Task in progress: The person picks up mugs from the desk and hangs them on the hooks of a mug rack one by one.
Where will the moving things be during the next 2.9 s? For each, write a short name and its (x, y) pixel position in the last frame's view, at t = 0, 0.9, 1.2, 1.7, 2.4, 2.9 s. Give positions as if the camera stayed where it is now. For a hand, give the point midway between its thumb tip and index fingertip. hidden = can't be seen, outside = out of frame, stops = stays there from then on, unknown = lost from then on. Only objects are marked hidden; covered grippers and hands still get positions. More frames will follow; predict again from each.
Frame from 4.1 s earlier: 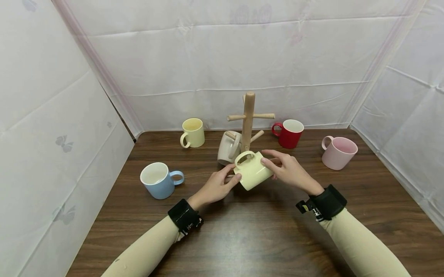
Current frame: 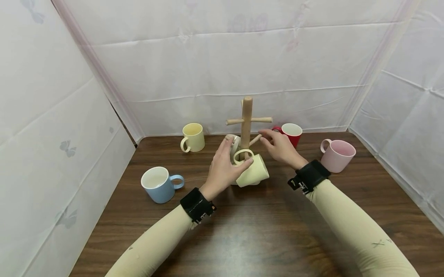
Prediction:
pale yellow mug: (252, 170) (252, 171) (250, 172) (245, 172) (238, 172) (230, 168)
beige mug: (234, 144) (235, 143) (235, 143) (233, 147) (248, 147) (261, 150)
left hand: (237, 148) (238, 149) (237, 149) (231, 150) (223, 151) (220, 148)
right hand: (254, 136) (254, 137) (256, 139) (261, 143) (261, 153) (254, 162)

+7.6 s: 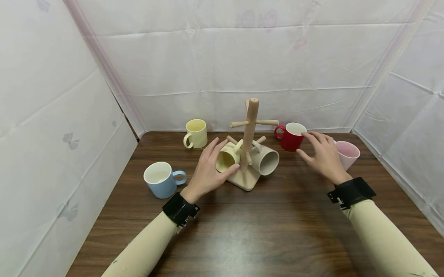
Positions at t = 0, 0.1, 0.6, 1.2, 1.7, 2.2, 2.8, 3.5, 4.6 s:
pink mug: (345, 155) (345, 155) (345, 155) (336, 156) (336, 156) (336, 157) (337, 156) (330, 155) (295, 167)
left hand: (227, 154) (226, 154) (223, 154) (221, 156) (220, 157) (220, 158) (221, 159) (221, 162) (230, 166)
right hand: (296, 143) (304, 144) (323, 148) (329, 150) (327, 150) (328, 151) (330, 151) (325, 151) (295, 167)

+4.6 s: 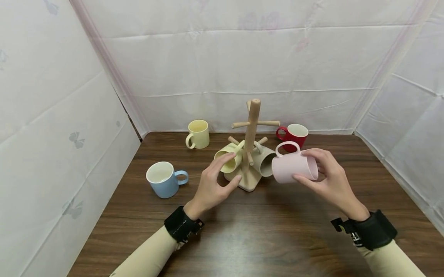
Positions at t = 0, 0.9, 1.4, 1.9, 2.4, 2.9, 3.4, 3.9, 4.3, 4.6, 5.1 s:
pink mug: (294, 167) (268, 177) (262, 179) (261, 180) (256, 181) (255, 181) (254, 181) (252, 182) (252, 181) stops
left hand: (231, 167) (245, 177) (245, 182) (243, 183) (240, 184) (240, 183) (239, 183) (238, 184) (238, 183) stops
right hand: (296, 167) (273, 178) (266, 180) (265, 181) (265, 183) (264, 182) (261, 180) (259, 181) (258, 179) stops

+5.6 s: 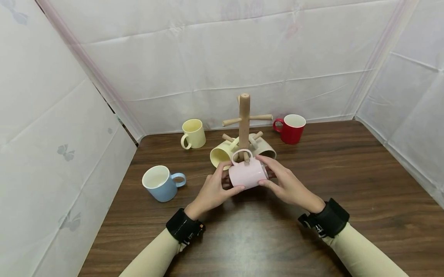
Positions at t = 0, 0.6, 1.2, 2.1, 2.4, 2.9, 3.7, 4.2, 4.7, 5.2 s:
left hand: (233, 176) (233, 175) (233, 175) (231, 174) (231, 174) (231, 174) (230, 173) (224, 171) (211, 166) (195, 165)

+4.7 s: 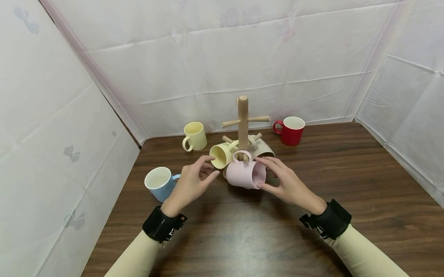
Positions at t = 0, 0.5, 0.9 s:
left hand: (211, 166) (195, 166) (197, 165)

